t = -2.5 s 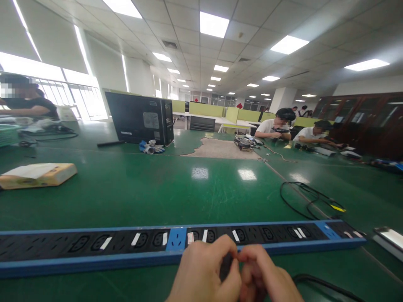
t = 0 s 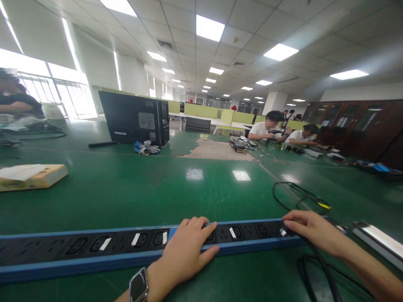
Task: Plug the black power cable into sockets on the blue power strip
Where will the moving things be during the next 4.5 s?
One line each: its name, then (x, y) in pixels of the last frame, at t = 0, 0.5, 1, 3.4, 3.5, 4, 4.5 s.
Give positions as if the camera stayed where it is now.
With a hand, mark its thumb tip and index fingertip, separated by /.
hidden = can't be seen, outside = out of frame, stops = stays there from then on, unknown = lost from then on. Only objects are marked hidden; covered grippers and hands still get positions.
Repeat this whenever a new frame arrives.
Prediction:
black power cable with plug: (290, 227) (281, 225) (280, 226) (372, 217) (335, 219) (314, 225) (312, 225)
right hand: (283, 221)/(281, 227) (276, 222)/(273, 223) (274, 224)/(272, 224) (389, 224)/(373, 211) (340, 217)/(332, 213) (314, 219)/(314, 223) (312, 219)/(315, 225)

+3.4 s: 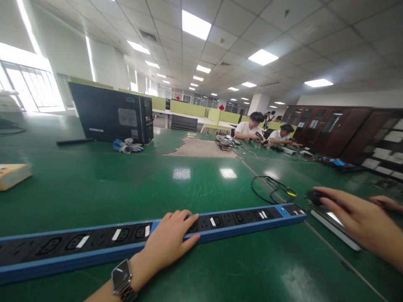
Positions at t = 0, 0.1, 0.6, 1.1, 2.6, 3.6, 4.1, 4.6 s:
black power cable with plug: (317, 198) (295, 203) (282, 211) (281, 211) (280, 211) (292, 209) (290, 205) (288, 202)
right hand: (326, 201)/(318, 193) (298, 201)/(294, 199) (282, 205)/(282, 209) (281, 205)/(283, 210) (280, 206)/(283, 212) (290, 205)/(292, 211) unknown

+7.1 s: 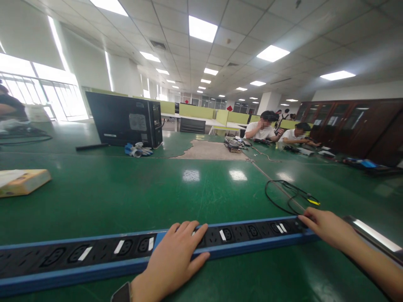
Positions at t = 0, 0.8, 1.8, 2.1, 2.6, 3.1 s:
black power cable with plug: (302, 222) (300, 224) (268, 225) (267, 226) (254, 227) (218, 233)
right hand: (300, 216)/(306, 221) (299, 217)/(303, 223) (266, 217)/(272, 225) (266, 221)/(271, 227) (251, 218)/(252, 224) (219, 219)/(221, 226)

